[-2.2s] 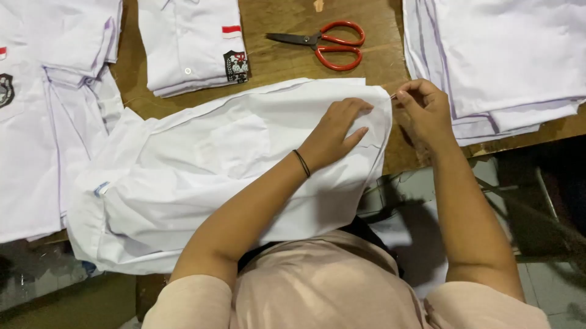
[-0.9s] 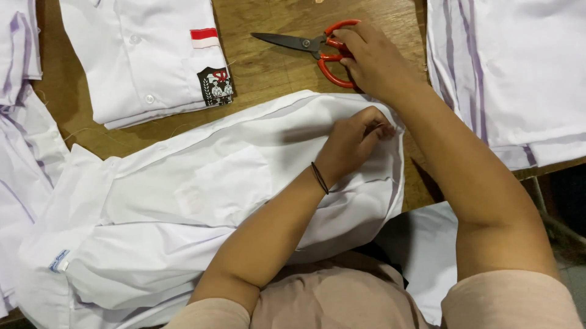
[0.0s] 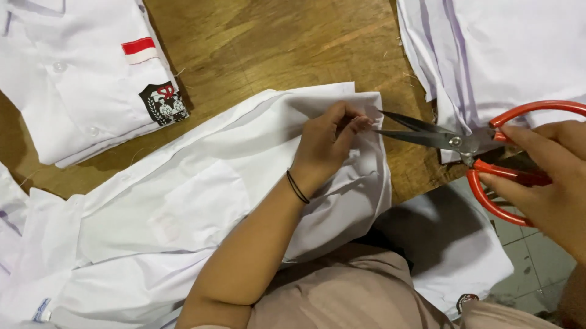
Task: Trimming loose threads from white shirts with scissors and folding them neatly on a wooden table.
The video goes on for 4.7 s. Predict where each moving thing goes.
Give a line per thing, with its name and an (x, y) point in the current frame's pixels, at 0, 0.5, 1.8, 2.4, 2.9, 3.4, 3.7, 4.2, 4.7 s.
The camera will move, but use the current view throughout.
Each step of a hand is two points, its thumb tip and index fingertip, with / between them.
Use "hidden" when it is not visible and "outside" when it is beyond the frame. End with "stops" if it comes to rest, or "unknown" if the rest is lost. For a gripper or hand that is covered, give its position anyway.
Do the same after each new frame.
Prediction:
red-handled scissors: (478, 146) (467, 155) (465, 162) (463, 160) (455, 156) (455, 156) (468, 148) (465, 128) (459, 134)
loose white thread: hidden hidden hidden hidden hidden hidden (339, 103) (284, 72) (247, 54)
left hand: (360, 120)/(361, 122) (358, 119)/(359, 123) (370, 126)/(372, 125) (370, 125)/(372, 126) (371, 128)/(373, 130) (365, 126)/(371, 126) (346, 103)/(350, 107) (273, 69)/(275, 70) (250, 69)/(218, 32)
right hand: (485, 173)/(505, 128) (467, 178)/(494, 141) (466, 185)/(490, 153) (468, 182)/(493, 149) (460, 177)/(481, 149) (463, 177)/(482, 157) (480, 182)/(503, 134) (465, 155)/(499, 118) (462, 160)/(476, 142)

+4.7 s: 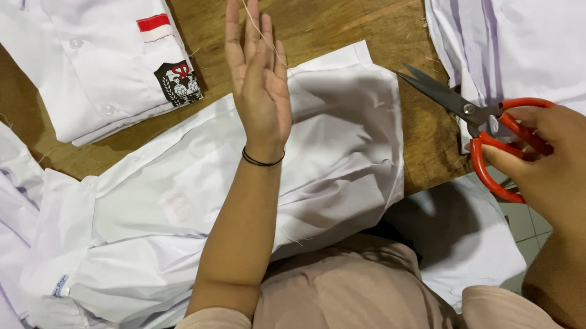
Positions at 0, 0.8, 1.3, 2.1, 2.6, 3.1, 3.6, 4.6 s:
red-handled scissors: (483, 119) (461, 147) (490, 170) (513, 192) (492, 186) (495, 192) (468, 213) (406, 209)
white uniform shirt: (211, 199) (211, 199) (220, 217) (219, 219) (215, 220) (211, 221) (207, 222) (206, 217)
loose white thread: (261, 33) outside stops
left hand: (265, 46)/(233, 6) (267, 33)/outside (382, 135)/(391, 116) (386, 123)/(382, 123) (377, 120)/(378, 127) (375, 126)/(377, 137) (372, 120)/(374, 132) (380, 114)/(373, 116)
right hand: (482, 149)/(499, 129) (441, 155)/(456, 130) (462, 173)/(483, 149) (495, 185)/(519, 160) (478, 183)/(501, 158) (484, 183)/(523, 175) (469, 203)/(508, 211) (417, 197)/(395, 204)

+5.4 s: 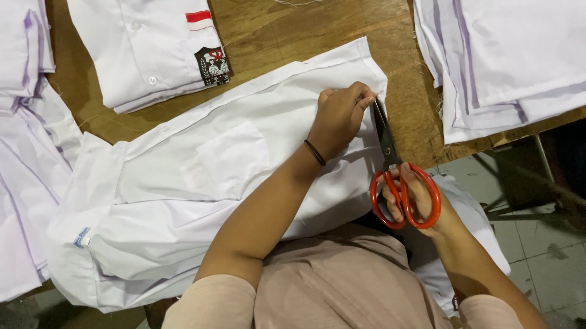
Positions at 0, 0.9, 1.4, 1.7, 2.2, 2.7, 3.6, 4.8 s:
red-handled scissors: (393, 165) (457, 149) (364, 101) (286, 50) (249, 55) (176, 228) stops
white uniform shirt: (223, 178) (227, 187) (227, 187) (227, 187) (220, 194) (224, 194) stops
left hand: (373, 97)/(370, 101) (309, 50)/(319, 68) (275, 118)/(268, 89) (214, 188)/(212, 164) (89, 254)/(83, 235) (120, 241)/(110, 228) (128, 250)/(122, 232) (131, 245)/(122, 231)
right hand: (406, 161)/(384, 173) (435, 139)/(443, 144) (361, 95)/(367, 71) (307, 47)/(318, 42) (293, 35)/(288, 17) (282, 217)/(297, 198) (408, 130)/(411, 134) (293, 219)/(296, 213)

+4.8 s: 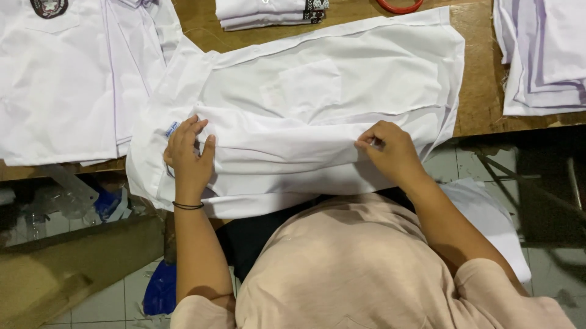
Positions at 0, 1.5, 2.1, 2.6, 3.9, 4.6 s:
red-handled scissors: (399, 5) (399, 5) (399, 5) (399, 5) outside outside
white uniform shirt: (298, 119) (313, 108) (317, 125) (312, 127) (300, 116) (291, 121)
left hand: (211, 136)/(206, 123) (153, 88)/(149, 90) (209, 93)/(208, 63) (312, 60)/(309, 53) (296, 40)/(296, 44) (297, 37)/(295, 42)
right hand: (358, 146)/(363, 141) (491, 42)/(511, 32) (508, 38)/(506, 23) (325, 52)/(321, 42) outside outside

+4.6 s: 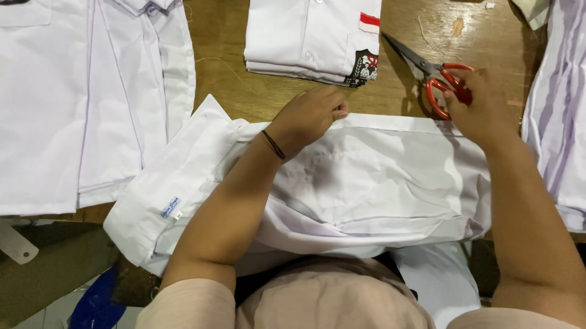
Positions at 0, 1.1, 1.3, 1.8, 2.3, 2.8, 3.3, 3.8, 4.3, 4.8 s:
red-handled scissors: (436, 74) (414, 139) (410, 137) (403, 132) (400, 131) (418, 123) (449, 82) (444, 72) (456, 78) (456, 78)
white uniform shirt: (307, 187) (303, 188) (304, 187) (302, 187) (301, 187) (305, 186) (305, 186) (305, 186) (331, 190) (352, 203)
left hand: (343, 112)/(339, 115) (341, 118)/(340, 119) (341, 116)/(340, 118) (338, 115)/(338, 117) (337, 116)/(340, 119) (331, 90)/(329, 98) (318, 96)/(318, 97) (327, 94)/(326, 97) (337, 103)/(342, 96) (280, 129)/(285, 125)
right hand: (449, 94)/(445, 71) (424, 162)/(431, 133) (423, 160)/(429, 130) (415, 156)/(418, 127) (412, 150)/(416, 122) (422, 145)/(435, 122) (450, 102)/(463, 83) (447, 88)/(459, 72) (424, 141)/(425, 128) (461, 89)/(463, 101)

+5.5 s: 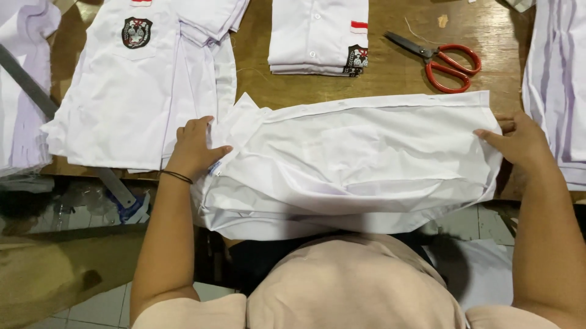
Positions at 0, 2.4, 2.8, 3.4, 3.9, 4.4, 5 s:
white uniform shirt: (343, 163) (346, 136) (325, 156) (318, 160) stops
left hand: (229, 149)/(211, 119) (208, 108)/(206, 77) (237, 148)/(241, 125) (253, 215)/(251, 190) (337, 180)/(321, 142) (336, 186)/(317, 141) (337, 188)/(318, 142)
right hand: (476, 134)/(495, 123) (577, 97)/(573, 87) (470, 143)/(481, 125) (378, 155)/(378, 144) (360, 150)/(364, 150) (336, 168)/(333, 162) (384, 122)/(389, 120)

